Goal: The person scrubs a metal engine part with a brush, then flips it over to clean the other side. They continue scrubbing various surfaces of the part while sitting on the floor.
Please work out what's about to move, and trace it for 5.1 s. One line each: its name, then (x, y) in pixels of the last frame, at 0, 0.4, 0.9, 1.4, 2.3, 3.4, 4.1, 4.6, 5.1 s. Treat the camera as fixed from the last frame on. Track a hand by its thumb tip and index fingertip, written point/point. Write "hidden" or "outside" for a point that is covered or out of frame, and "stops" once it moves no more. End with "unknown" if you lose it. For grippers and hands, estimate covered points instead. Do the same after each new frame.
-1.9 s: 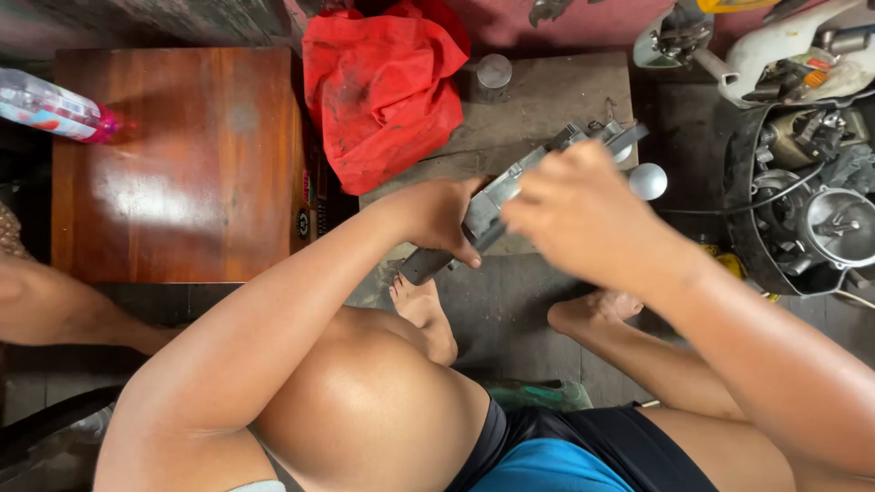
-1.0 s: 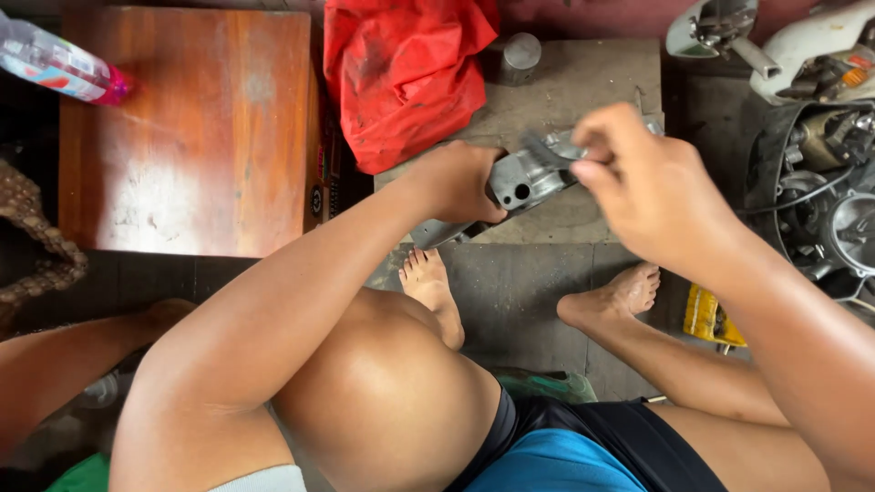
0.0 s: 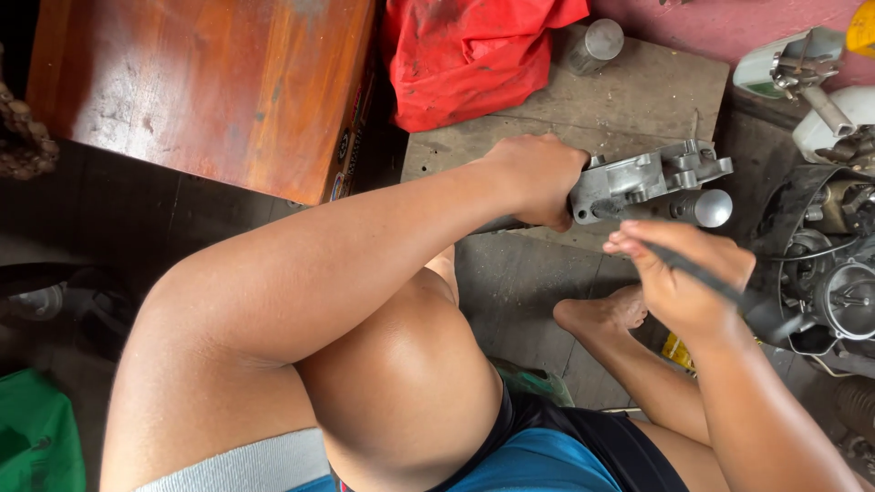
silver metal engine casing: (618, 186) (619, 173) (624, 174) (628, 176) (618, 177) (587, 208) (582, 185) (586, 204) (662, 178)
dark gray scrubbing brush: (684, 265) (648, 254) (621, 249) (794, 267) hidden (600, 131) (627, 200) (583, 165) (567, 140)
left hand: (565, 231)/(576, 185) (566, 213)/(573, 174) (572, 211)/(571, 171) (565, 212)/(569, 181) (560, 221)/(563, 182) (561, 220)/(564, 185) (563, 216)/(560, 180) (561, 221)/(556, 196) (560, 226)/(552, 203)
right hand: (622, 236)/(624, 232) (602, 228)/(608, 216) (596, 220)/(600, 218) (754, 254)/(732, 219) unknown

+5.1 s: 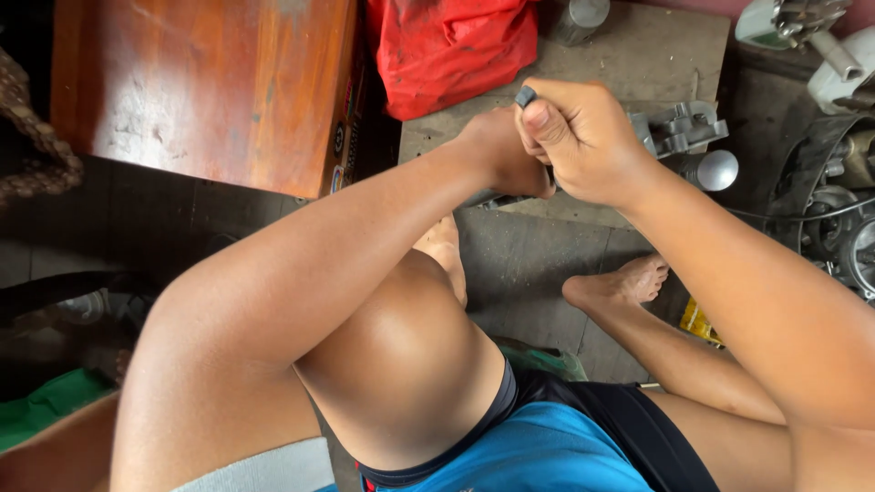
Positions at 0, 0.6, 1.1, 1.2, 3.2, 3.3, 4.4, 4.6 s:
silver metal engine casing: (648, 135) (588, 157) (632, 136) (631, 134) (612, 147) stops
dark gray scrubbing brush: (528, 100) (676, 95) (511, 158) (493, 157) hidden hidden (677, 125) (713, 112)
left hand: (549, 193)/(542, 172) (552, 187)/(553, 155) (556, 139)/(549, 148) (556, 137)/(549, 147) (557, 181)/(557, 139) (557, 180)/(557, 141) stops
right hand: (530, 108)/(543, 147) (733, 58)/(656, 141) (489, 172)/(544, 178) (476, 166)/(536, 174) unknown

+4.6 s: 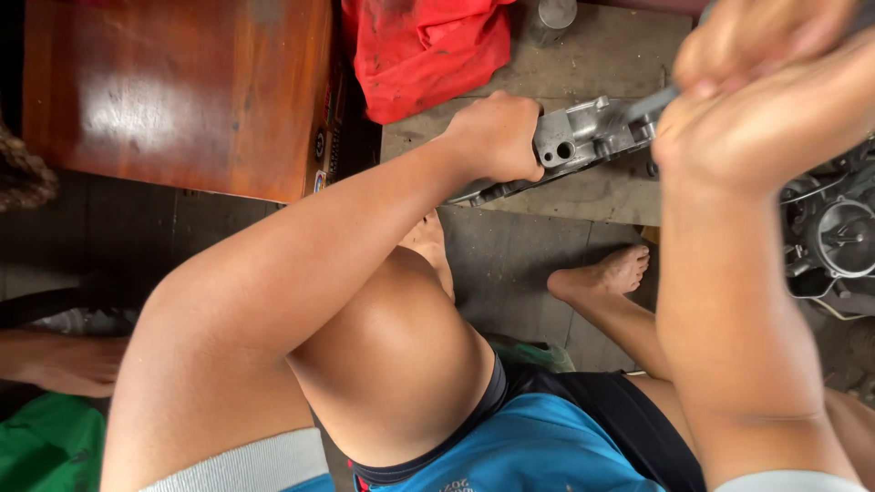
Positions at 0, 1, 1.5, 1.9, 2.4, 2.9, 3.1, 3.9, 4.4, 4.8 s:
silver metal engine casing: (580, 135) (581, 142) (564, 140) (588, 125) (565, 144) (578, 142) (570, 141) (585, 133) (561, 134) (576, 133)
dark gray scrubbing brush: (662, 100) (671, 89) (657, 68) (646, 72) (634, 75) (704, 59) (647, 69) (866, 19) (627, 37) (640, 108)
right hand: outside/(781, 67) outside/(782, 45) (714, 55)/(634, 92) unknown

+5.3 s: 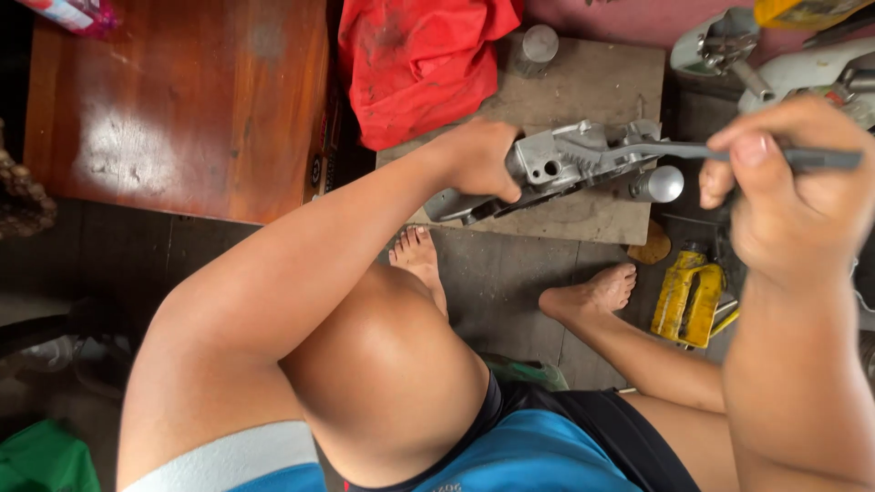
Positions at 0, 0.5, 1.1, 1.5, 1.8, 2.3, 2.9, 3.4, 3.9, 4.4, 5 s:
silver metal engine casing: (563, 160) (557, 166) (546, 181) (555, 164) (555, 154) (555, 165) (563, 156) (572, 168) (563, 173) (583, 172) (590, 163)
dark gray scrubbing brush: (704, 152) (583, 175) (599, 165) (560, 188) (548, 218) (533, 199) (567, 215) (556, 209) (572, 180) (578, 177) (644, 151)
left hand: (514, 199)/(513, 164) (508, 207)/(511, 174) (491, 232)/(516, 171) (499, 214)/(505, 170) (505, 202)/(503, 154) (506, 210)/(497, 173) (523, 200)/(504, 164) (528, 206)/(510, 177) (530, 217)/(506, 182) (570, 220)/(525, 185) (565, 197)/(546, 138)
right hand: (742, 142)/(714, 141) (615, 218)/(606, 178) (627, 194)/(607, 165) (587, 202)/(578, 178) (561, 250)/(564, 230) (553, 249)/(538, 214) (589, 275)/(577, 238) (591, 264)/(563, 227) (611, 226)/(585, 195) (607, 230)/(586, 191) (634, 205)/(634, 168)

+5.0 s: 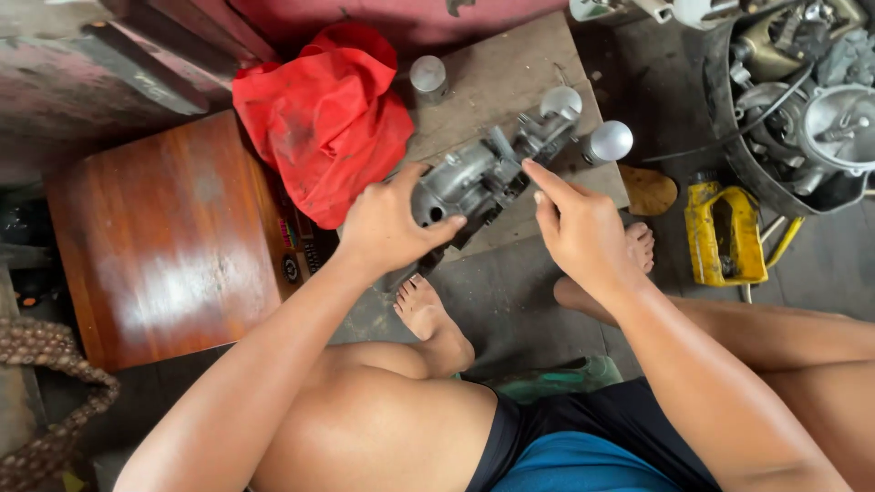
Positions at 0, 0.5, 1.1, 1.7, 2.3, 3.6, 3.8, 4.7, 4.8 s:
silver metal engine casing: (476, 182) (480, 179) (487, 186) (488, 195) (483, 197) (484, 201) (490, 204) (488, 176) (489, 174)
dark gray scrubbing brush: (511, 153) (523, 162) (522, 186) (496, 182) (505, 175) (475, 175) (491, 205) (483, 177) (492, 182)
left hand: (462, 226)/(429, 177) (460, 220)/(440, 160) (458, 211)/(442, 192) (464, 225)/(446, 208) (468, 225)/(443, 213) (467, 230)/(450, 212) (467, 235)/(449, 218) (472, 201)/(443, 186) (472, 204)/(445, 188)
right hand: (532, 205)/(508, 174) (557, 201)/(532, 172) (552, 229)/(535, 196) (535, 223)/(512, 187) (545, 212)/(518, 184) (523, 213)/(487, 181) (540, 243)/(503, 207) (532, 213)/(493, 178) (539, 223)/(500, 184)

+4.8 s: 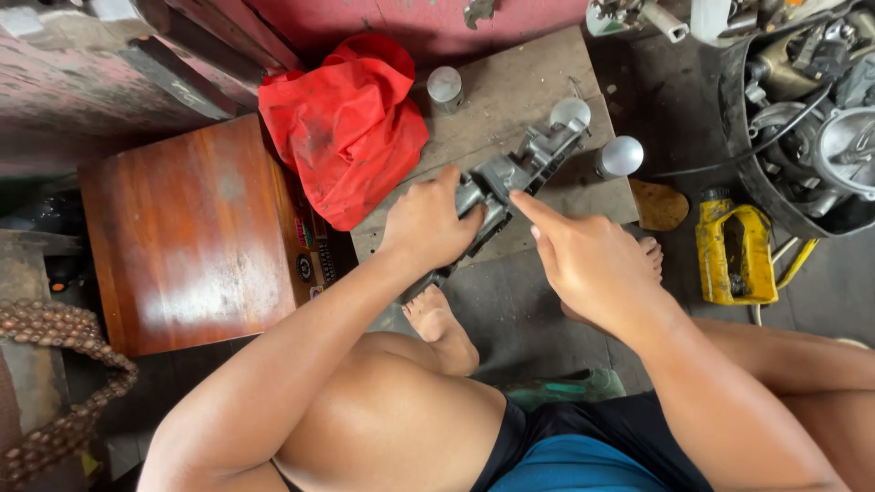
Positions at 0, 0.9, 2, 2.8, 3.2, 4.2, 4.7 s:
silver metal engine casing: (500, 184) (503, 206) (514, 204) (511, 199) stops
dark gray scrubbing brush: (503, 193) (512, 195) (540, 192) (547, 193) (522, 189) (497, 192) (504, 207)
left hand: (482, 213)/(457, 196) (490, 229)/(473, 208) (494, 226)/(472, 204) (494, 219)/(473, 197) (496, 221)/(473, 202) (493, 224)/(475, 212) (485, 228)/(473, 208)
right hand: (546, 234)/(511, 195) (554, 243)/(522, 202) (559, 214)/(533, 183) (575, 218)/(547, 189) (545, 214)/(518, 180) (529, 238)/(502, 197) (531, 255)/(510, 214)

